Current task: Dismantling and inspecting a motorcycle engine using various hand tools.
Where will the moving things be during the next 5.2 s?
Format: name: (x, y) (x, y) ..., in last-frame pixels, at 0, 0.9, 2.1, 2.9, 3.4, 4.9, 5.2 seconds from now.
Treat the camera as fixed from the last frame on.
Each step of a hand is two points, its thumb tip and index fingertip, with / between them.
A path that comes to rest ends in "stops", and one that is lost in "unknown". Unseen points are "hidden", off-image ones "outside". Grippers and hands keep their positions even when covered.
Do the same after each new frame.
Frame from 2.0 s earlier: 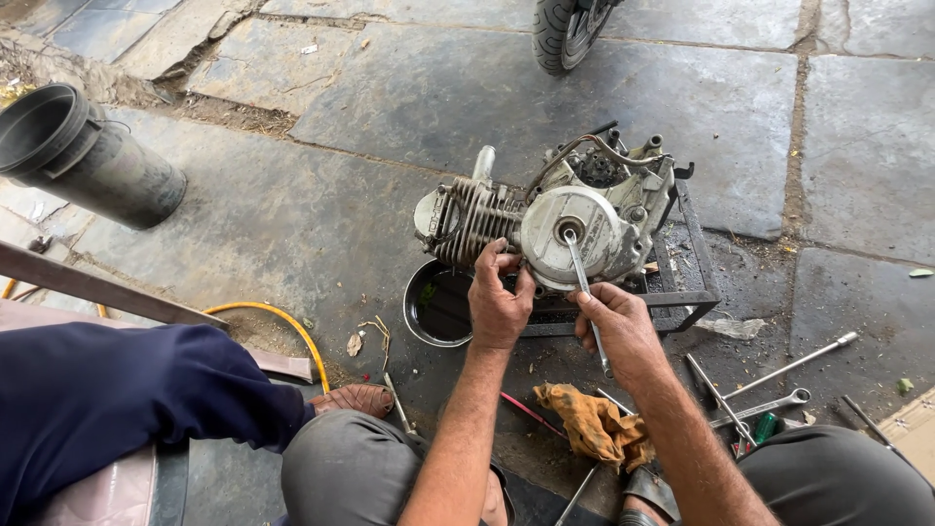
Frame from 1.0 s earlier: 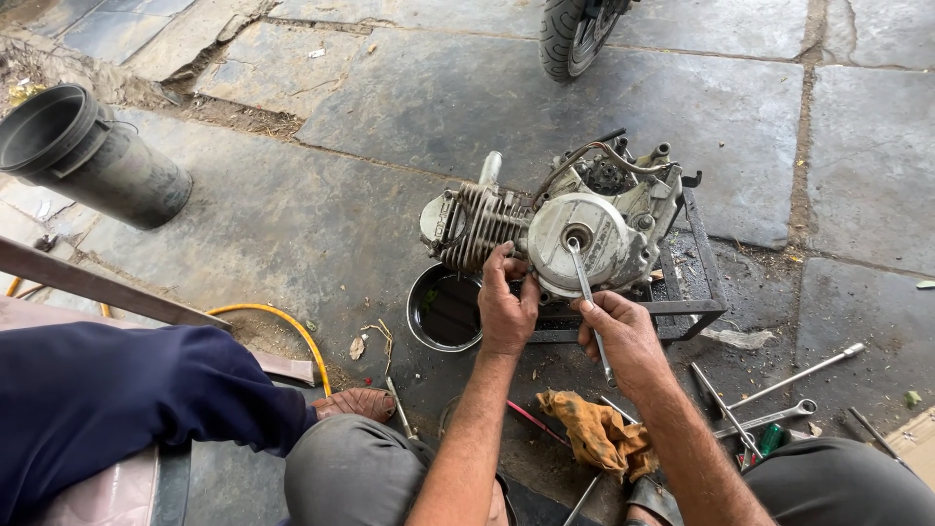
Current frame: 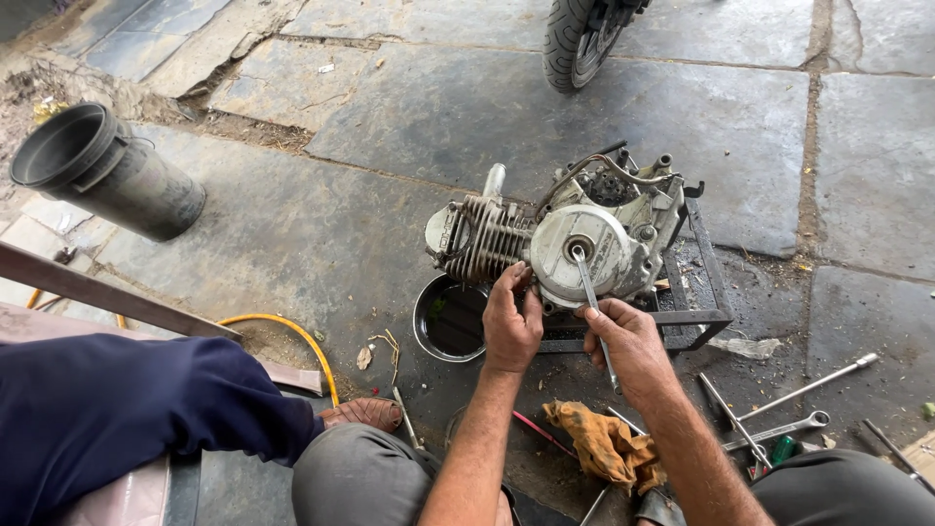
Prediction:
long silver ring spanner: (595, 317) (595, 316) (595, 317) (599, 319) (620, 401) (746, 501) (746, 501)
small metal bolt: (524, 276) (525, 280) (525, 279) (521, 275) (537, 272) (550, 313) (582, 359)
dirty orange rag: (605, 446) (605, 446) (605, 446) (605, 446) (605, 446) (600, 390) (596, 390)
left hand: (533, 290)/(520, 265) (533, 285)/(504, 252) (538, 287)/(501, 246) (507, 267)/(460, 234) (522, 267)/(485, 218) (536, 313)/(537, 286) (575, 356)/(577, 345)
right hand: (588, 312)/(577, 319) (588, 312)/(578, 318) (589, 313)/(578, 318) (589, 313)/(579, 321) (609, 397)/(613, 398) (640, 399)/(631, 396) (639, 383)/(634, 367)

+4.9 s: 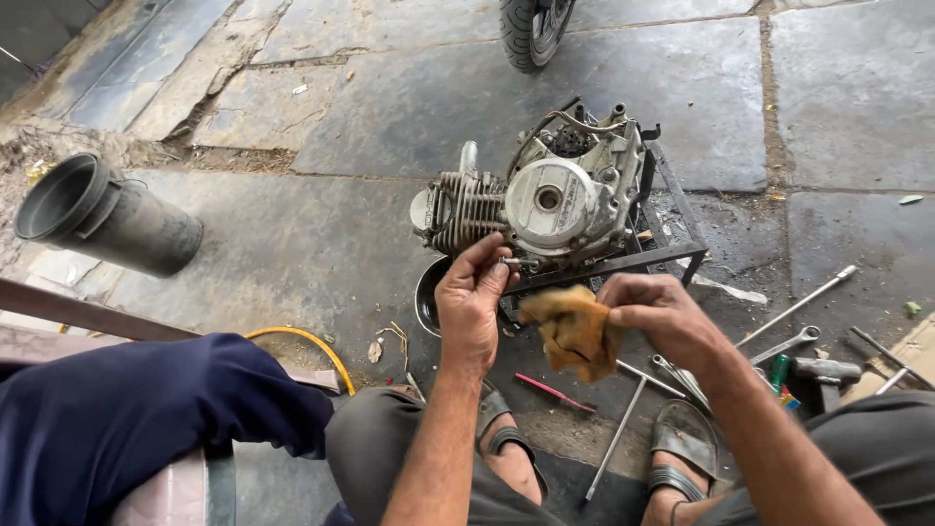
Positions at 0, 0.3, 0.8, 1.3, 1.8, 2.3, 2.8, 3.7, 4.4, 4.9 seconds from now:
small metal bolt: (514, 262) (551, 300) (566, 318) (580, 335) (594, 351) (589, 328) (569, 321) hidden (570, 318) hidden
dirty orange rag: (574, 329) (564, 319) (590, 364) (599, 383) (611, 384) (597, 370) (587, 388) (604, 390) (588, 327) (606, 383)
left hand: (501, 264)/(499, 240) (544, 298)/(545, 290) (580, 327)/(578, 353) (576, 333)/(582, 353) (593, 348)/(593, 349) (581, 325)/(585, 323) (560, 312)/(570, 311) (588, 343)/(604, 320) (557, 316)/(553, 300) (595, 347)/(600, 323)
right hand: (610, 330)/(603, 330) (600, 308)/(594, 296) (589, 339)/(589, 328) (590, 343)/(591, 334) (596, 360)/(596, 334) (587, 343)/(590, 320) (590, 342)/(590, 328) (602, 342)/(593, 338) (599, 326)/(592, 309) (606, 346)/(603, 351)

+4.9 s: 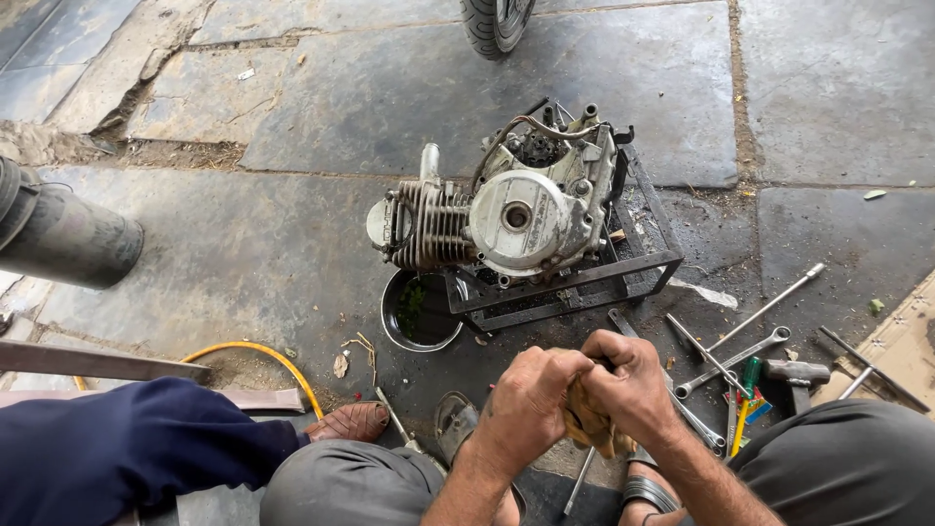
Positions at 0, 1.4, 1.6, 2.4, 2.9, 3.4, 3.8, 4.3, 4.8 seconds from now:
dirty orange rag: (590, 413) (559, 416) (526, 361) (485, 280) (491, 264) (557, 374) (510, 312) (519, 306) (519, 312)
left hand: (579, 381)/(585, 359) (465, 308)/(468, 296) (463, 297)/(476, 301) (487, 254)/(505, 274) (485, 272)/(508, 275) (560, 347)/(550, 354) (477, 274)/(473, 287) (480, 254)/(473, 261) (483, 279)/(481, 291)
right hand: (590, 368)/(586, 373) (543, 381)/(543, 375) (541, 349)/(539, 337) (503, 305)/(485, 269) (505, 318)/(499, 267) (559, 382)/(567, 329) (551, 369)/(565, 347) (549, 375)/(560, 342) (561, 364)/(575, 336)

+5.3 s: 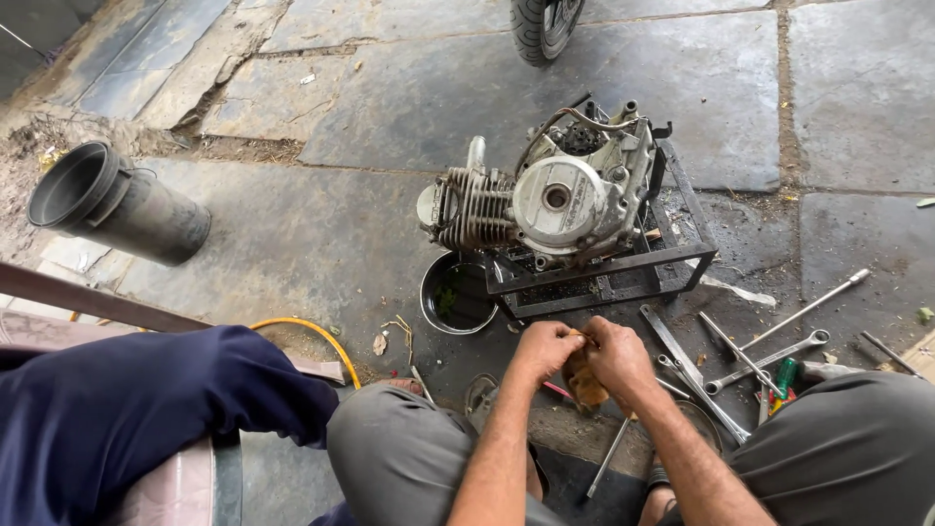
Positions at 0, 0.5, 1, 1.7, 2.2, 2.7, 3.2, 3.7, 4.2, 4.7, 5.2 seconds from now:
small metal bolt: hidden (517, 277) hidden hidden hidden hidden hidden hidden (414, 269) (412, 281) (416, 282)
dirty orange rag: (583, 374) (566, 341) stops
flat steel file: (672, 346) (672, 346) (671, 332) (622, 339) (581, 338) (534, 320) (542, 301) (548, 298) (551, 314) (559, 309) (546, 314)
left hand: (583, 342)/(578, 342) (537, 288)/(543, 269) (469, 250)/(481, 234) (451, 254)/(455, 237) (414, 268)/(419, 249) (404, 266)/(412, 253) (425, 263)/(432, 250) (427, 265)/(434, 250) (419, 265)/(414, 241) (420, 273)/(403, 247) (431, 277)/(410, 247)
right hand: (587, 346)/(587, 333) (636, 315)/(641, 303) (686, 358)/(702, 357) (657, 356)/(652, 349) (594, 357)/(584, 343) (547, 286)/(527, 264) (548, 268)/(541, 246) (544, 265)/(542, 244) (545, 279)/(534, 256) (547, 272)/(542, 251) (536, 278)/(530, 252)

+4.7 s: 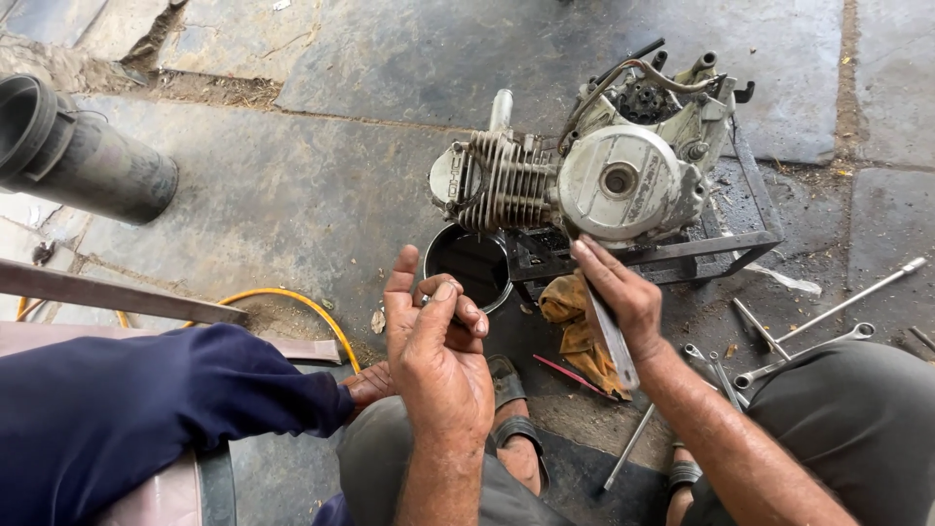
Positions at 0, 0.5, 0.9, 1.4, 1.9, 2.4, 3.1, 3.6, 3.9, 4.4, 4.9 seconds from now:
small metal bolt: (430, 297) (434, 299) (436, 299) (454, 300) (481, 291) (525, 228) (537, 235) (543, 235) (548, 236) (555, 232) (544, 229)
flat steel file: (606, 324) (589, 328) (605, 335) (564, 375) (657, 403) (697, 437) stops
left hand: (441, 290)/(414, 250) (456, 294)/(423, 249) (461, 308)/(422, 256) (460, 290)/(458, 263) (487, 276)/(475, 255) (534, 230)/(521, 210) (543, 237)/(536, 231) (550, 237)/(541, 228) (555, 239)/(548, 234) (555, 237)/(553, 228) (552, 238)/(542, 221)
right hand: (580, 268)/(577, 245) (567, 275)/(562, 245) (573, 288)/(565, 255) (548, 371)/(531, 358) (662, 404)/(665, 400) (667, 384)/(660, 342) (659, 402)/(643, 346) (654, 407)/(641, 352) (652, 405)/(639, 356) (651, 396)/(639, 351) (648, 400)/(631, 349)

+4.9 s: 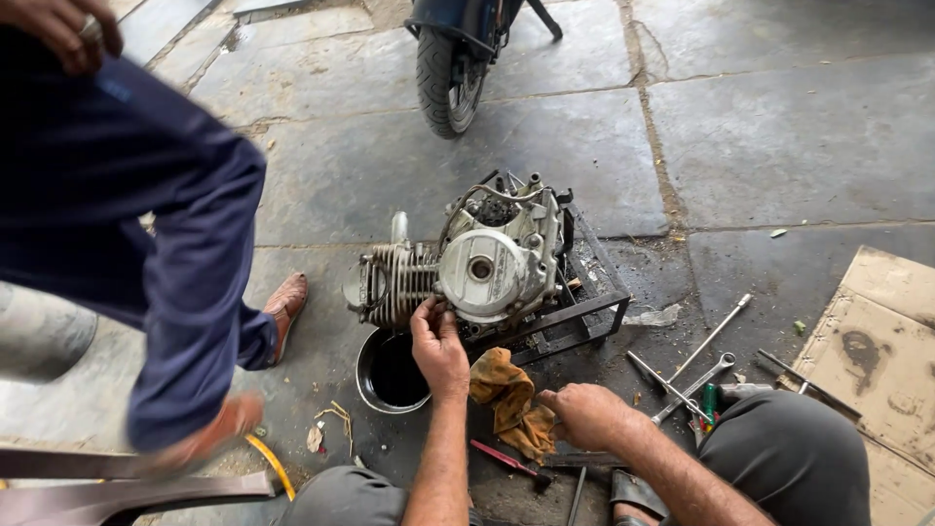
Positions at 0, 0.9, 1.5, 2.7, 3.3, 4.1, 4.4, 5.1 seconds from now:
shorter steel spanner: hidden hidden (613, 396) (617, 337) (530, 344) (478, 367) (491, 381) (495, 361)
left hand: (447, 312)/(438, 299) (454, 308)/(440, 302) (455, 306)/(447, 296) (455, 312)/(450, 310) (457, 305)/(458, 318) (447, 342)/(439, 358) (464, 352)/(452, 379) (449, 339)/(450, 379)
right hand: (555, 440)/(537, 399) (556, 431)/(543, 393) (600, 398)/(602, 396) (606, 335)/(606, 334) (513, 317)/(507, 328) (489, 393)/(502, 394) (516, 392)/(508, 383) (500, 378)/(497, 374)

